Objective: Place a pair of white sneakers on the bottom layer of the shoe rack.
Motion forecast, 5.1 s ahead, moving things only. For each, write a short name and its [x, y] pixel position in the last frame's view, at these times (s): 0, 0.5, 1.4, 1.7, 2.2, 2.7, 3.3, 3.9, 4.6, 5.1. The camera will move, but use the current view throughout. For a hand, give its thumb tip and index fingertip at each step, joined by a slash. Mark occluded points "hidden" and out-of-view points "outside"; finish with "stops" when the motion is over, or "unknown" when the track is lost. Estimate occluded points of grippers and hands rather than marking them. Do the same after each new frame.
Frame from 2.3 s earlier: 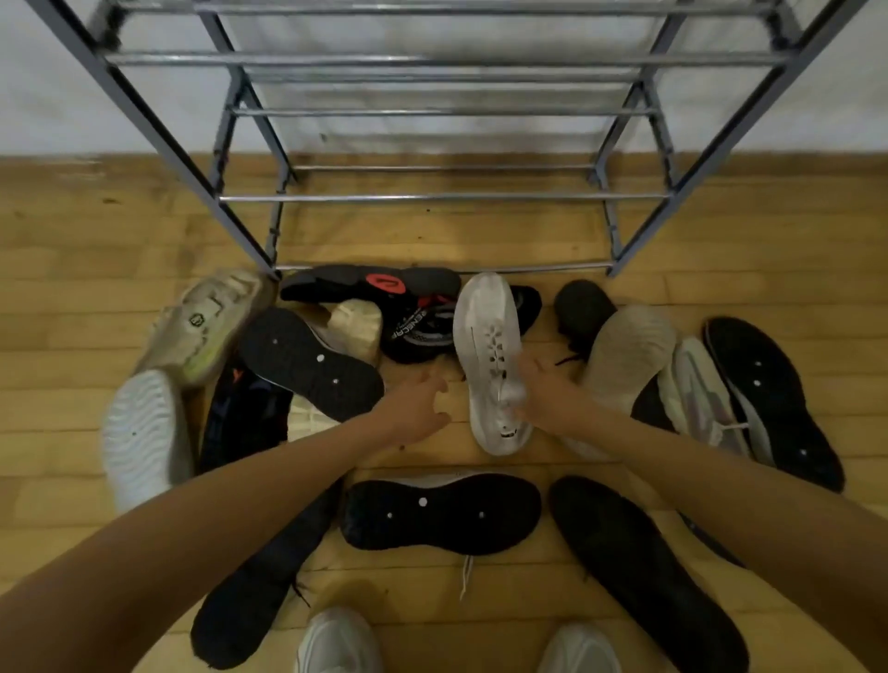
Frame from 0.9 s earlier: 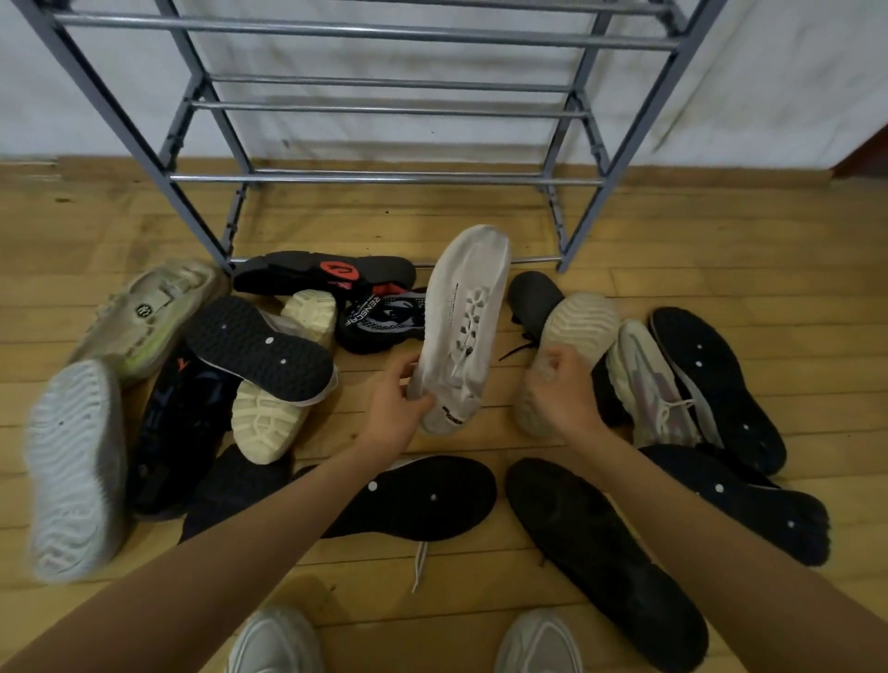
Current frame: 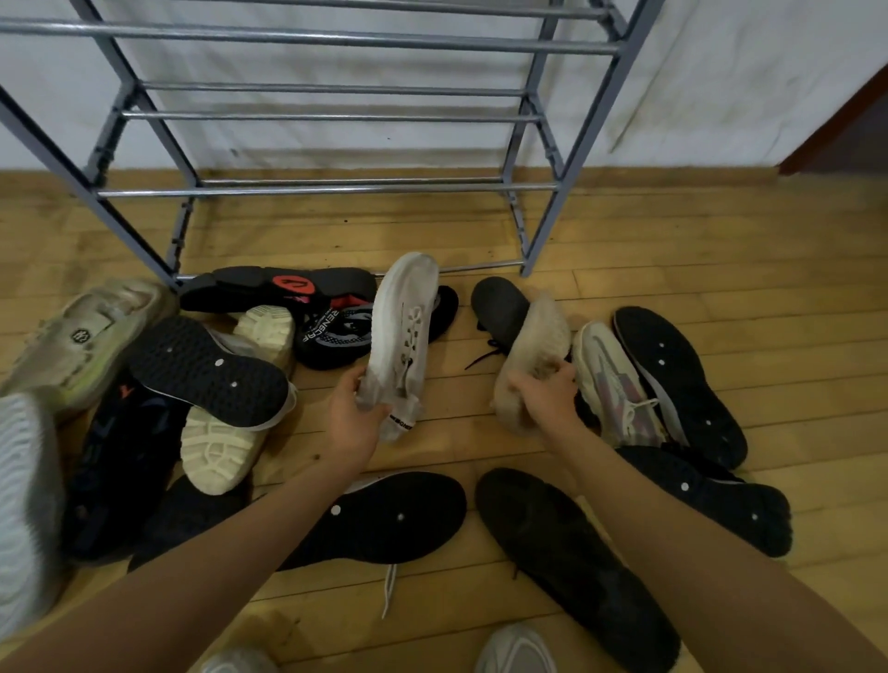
white sneaker with black heel label: [400, 344] [430, 367] [335, 316] [311, 339] [330, 357] [335, 357] [370, 358] [376, 368] [355, 353] [412, 334]
white mesh sneaker with black sole: [209, 372] [209, 372] [209, 372] [211, 371] [192, 390] [184, 390] [254, 376] [251, 366] [253, 374] [342, 352]
left hand: [390, 405]/[368, 369] [396, 424]/[392, 386] [340, 417]/[319, 366] [277, 409]/[240, 360] [250, 439]/[228, 393] [153, 434]/[129, 407] [208, 447]/[207, 416] [279, 458]/[286, 433] [233, 430]/[218, 431] [320, 410]/[318, 415]
right hand: [504, 378]/[553, 361] [539, 401]/[523, 361] [309, 376]/[368, 327] [306, 382]/[346, 333] [333, 402]/[366, 345] [331, 404]/[369, 350] [363, 399]/[399, 352] [397, 406]/[408, 401] [385, 400]/[389, 387] [434, 379]/[437, 368]

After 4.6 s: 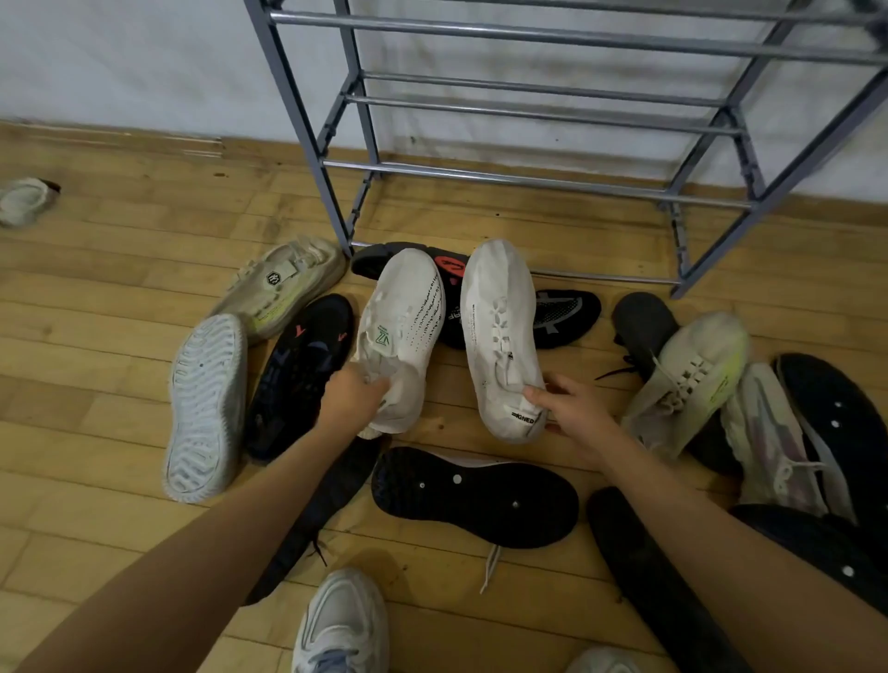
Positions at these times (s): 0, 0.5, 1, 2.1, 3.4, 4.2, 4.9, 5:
white sneaker with black heel label: [501, 339] [569, 331] [492, 331] [366, 358] [368, 346] [379, 357] [392, 289] [396, 274]
white sneaker with black heel label: [205, 407] [205, 407] [205, 407] [196, 383] [433, 336] [452, 343] [477, 298] [477, 286]
white mesh sneaker with black sole: [400, 339] [479, 335] hidden [500, 388] stops
left hand: [386, 382]/[370, 380] [459, 383]/[456, 388] [472, 356]/[467, 356] [229, 412]/[172, 405] [413, 362]/[426, 341] [396, 415]/[386, 401] [393, 353]/[370, 327] [393, 325]/[381, 308]
right hand: [523, 389]/[524, 378] [582, 379]/[582, 370] [513, 377]/[508, 373] [381, 385]/[411, 370] [461, 371]/[454, 354] [468, 387]/[485, 370] [504, 351]/[501, 319] [501, 325]/[498, 302]

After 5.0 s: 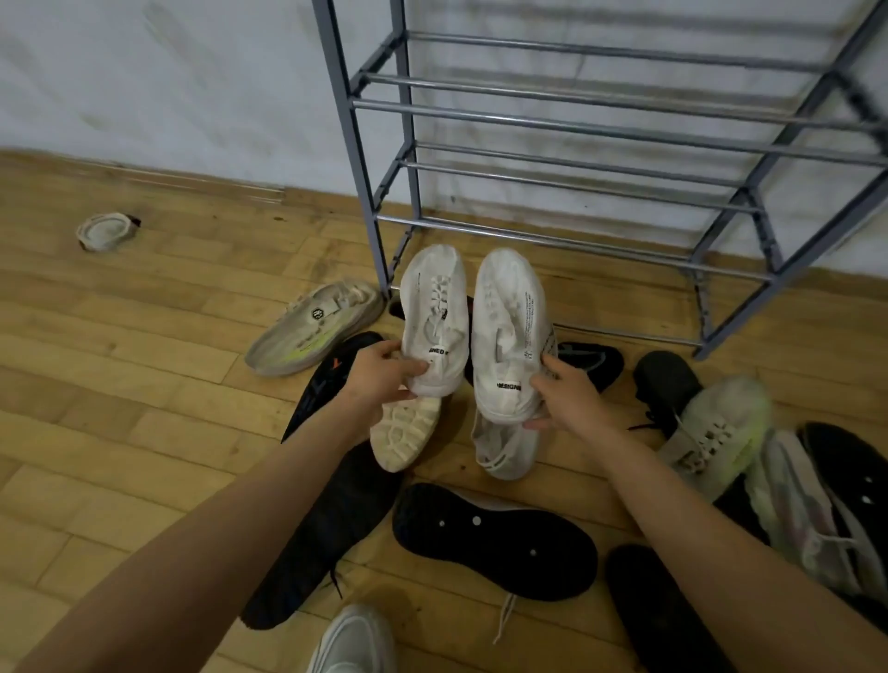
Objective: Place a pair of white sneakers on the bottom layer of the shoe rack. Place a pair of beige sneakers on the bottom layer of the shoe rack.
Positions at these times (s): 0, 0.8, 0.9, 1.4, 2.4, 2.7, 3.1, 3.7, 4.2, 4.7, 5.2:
white sneaker with black heel label: [436, 319] [453, 250] [452, 248] [463, 250] [435, 255] stops
white sneaker with black heel label: [508, 334] [508, 273] [508, 275] [516, 267] [482, 261] stops
white mesh sneaker with black sole: [508, 441] [508, 441] [508, 441] [508, 441] [508, 441] [508, 441] [508, 441] [514, 410] [551, 415] [555, 417] [560, 416]
beige sneaker with mauve panels: [405, 427] [405, 427] [405, 427] [405, 427] [405, 427] [405, 427] [405, 427] [405, 427] [405, 427] [405, 427] [426, 394]
left hand: [428, 364]/[418, 348] [432, 263]/[430, 263] [433, 261]/[434, 262] [442, 259]/[444, 263] [417, 282]/[410, 279] [422, 291]/[428, 266] [420, 297]/[430, 270] [507, 424]/[490, 414] [544, 437]/[548, 435] [503, 444]/[513, 438] [440, 439]/[409, 382]
right hand: [528, 372]/[526, 351] [526, 278]/[521, 284] [530, 277]/[525, 282] [545, 271]/[529, 276] [488, 289]/[482, 291] [479, 290]/[490, 273] [485, 301]/[486, 278] [575, 408]/[579, 390] [654, 490]/[673, 460] [535, 446]/[570, 423] [531, 454]/[570, 425]

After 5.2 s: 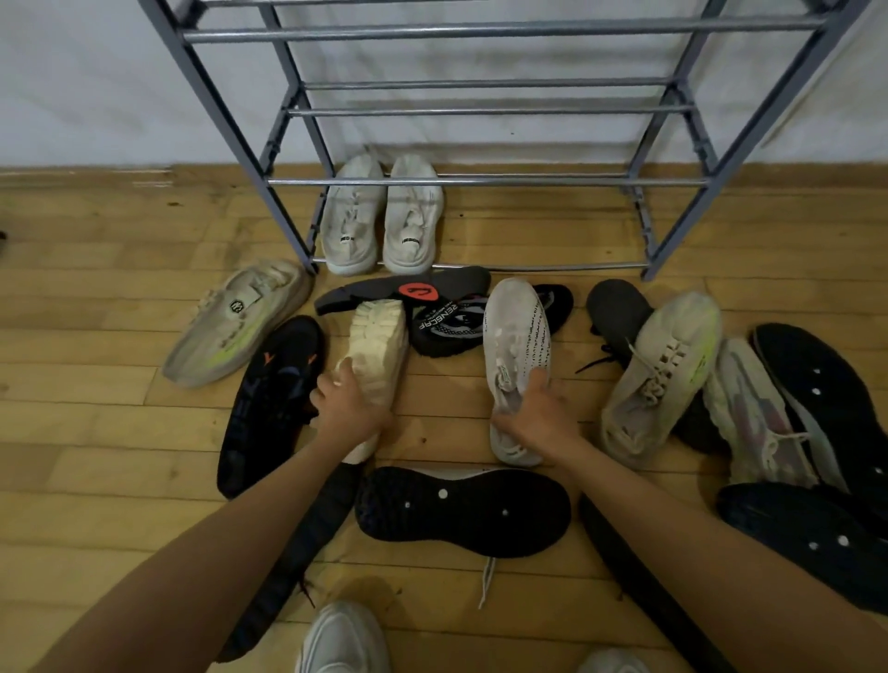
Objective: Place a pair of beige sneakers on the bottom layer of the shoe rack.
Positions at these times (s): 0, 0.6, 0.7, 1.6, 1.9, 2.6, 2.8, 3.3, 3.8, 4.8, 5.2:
white mesh sneaker with black sole: [516, 368] [502, 419] stops
beige sneaker with mauve panels: [372, 372] [351, 389] [347, 394] [467, 349] [564, 344] [623, 358] [595, 339] [467, 334] [453, 352] [501, 220] [518, 205]
beige sneaker with mauve panels: [759, 413] [759, 413] [759, 413] [759, 413] [759, 413] [769, 389] [752, 335] [549, 372] [535, 369] [586, 230] [584, 198]
left hand: [393, 417]/[350, 363] [334, 414]/[340, 386] [315, 421]/[329, 388] [478, 397]/[458, 358] [558, 407]/[536, 335] [593, 416]/[587, 349] [570, 403]/[561, 334] [476, 395]/[446, 338] [456, 413]/[430, 354] [502, 259]/[488, 222] [517, 234]/[507, 207]
right hand: [490, 415]/[526, 376] [439, 382]/[415, 326] [428, 377]/[395, 327] [495, 386]/[489, 366] [595, 370]/[594, 394] [769, 408]/[767, 393] [762, 355]/[757, 336] [548, 345]/[551, 335] [525, 424]/[572, 358] [566, 253]/[594, 229] [564, 219]/[596, 208]

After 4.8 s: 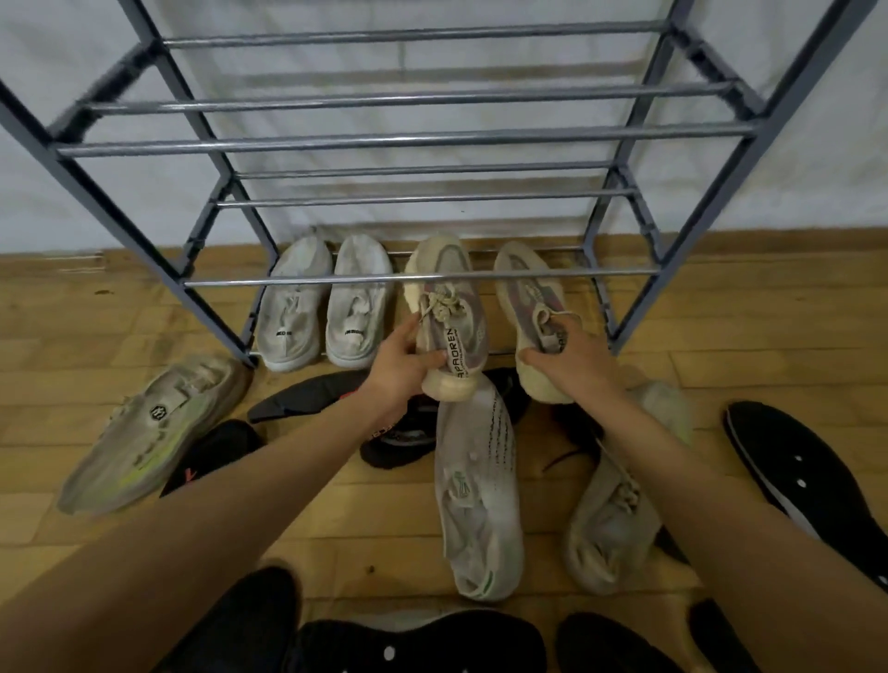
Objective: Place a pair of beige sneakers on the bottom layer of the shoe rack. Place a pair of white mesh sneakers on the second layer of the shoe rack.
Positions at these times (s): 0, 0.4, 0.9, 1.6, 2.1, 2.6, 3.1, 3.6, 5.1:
white mesh sneaker with black sole: [477, 486] [477, 486] [477, 486] [477, 486] [477, 486] [474, 463] [473, 465] [475, 479] [470, 471]
white mesh sneaker with black sole: [423, 644] [423, 644] [423, 644] [423, 644] [423, 644] [423, 644] [423, 644] [417, 643] [348, 561]
beige sneaker with mauve panels: [445, 315] [466, 293] [474, 296] [475, 289] stops
beige sneaker with mauve panels: [538, 319] [535, 284] [539, 295] [540, 289] stops
left hand: [448, 358]/[433, 315] [467, 323]/[456, 292] [473, 329]/[468, 311] [472, 348]/[468, 336] [474, 355]/[468, 326] [465, 484]/[474, 450] [425, 554]/[446, 512] outside/[380, 607] [280, 654]/[271, 555]
right hand: [519, 345]/[548, 315] [516, 305]/[549, 289] [522, 342]/[557, 304] [534, 335]/[556, 320] [537, 360]/[554, 325] [563, 486]/[560, 457] [494, 531]/[500, 485] [452, 653]/[440, 573] [417, 572]/[421, 517]

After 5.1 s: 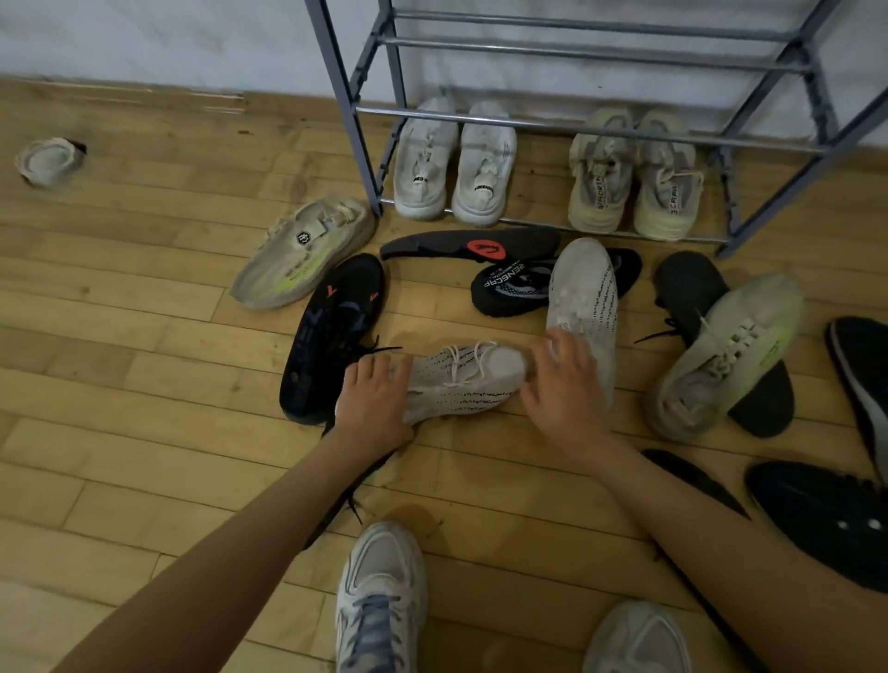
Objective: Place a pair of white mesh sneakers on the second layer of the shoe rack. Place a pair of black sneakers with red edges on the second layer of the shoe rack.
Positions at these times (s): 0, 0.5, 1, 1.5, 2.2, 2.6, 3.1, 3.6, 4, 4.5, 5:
white mesh sneaker with black sole: [583, 316] [582, 322] [585, 326] [601, 293] [589, 91] [534, 28] [495, 27] [490, 39] [492, 55] stops
white mesh sneaker with black sole: [451, 383] [450, 348] [480, 340] [472, 299] [478, 80] [435, 22] [421, 30] [418, 36] [415, 52] stops
left hand: [409, 422]/[405, 353] [444, 397]/[403, 342] [475, 418]/[436, 344] [487, 394]/[428, 329] [494, 164]/[453, 125] [458, 65]/[416, 63] [449, 71]/[385, 60] [425, 100]/[400, 72] [447, 195]/[439, 140] [468, 271]/[470, 225] [444, 233]/[457, 206]
right hand: [526, 385]/[536, 344] [556, 387]/[585, 340] [564, 397]/[598, 351] [563, 384]/[612, 323] [557, 158]/[590, 122] [508, 75]/[525, 88] [451, 73]/[500, 64] [457, 108]/[493, 80] [522, 182]/[533, 127] [562, 289]/[562, 246] [542, 244]/[525, 209]

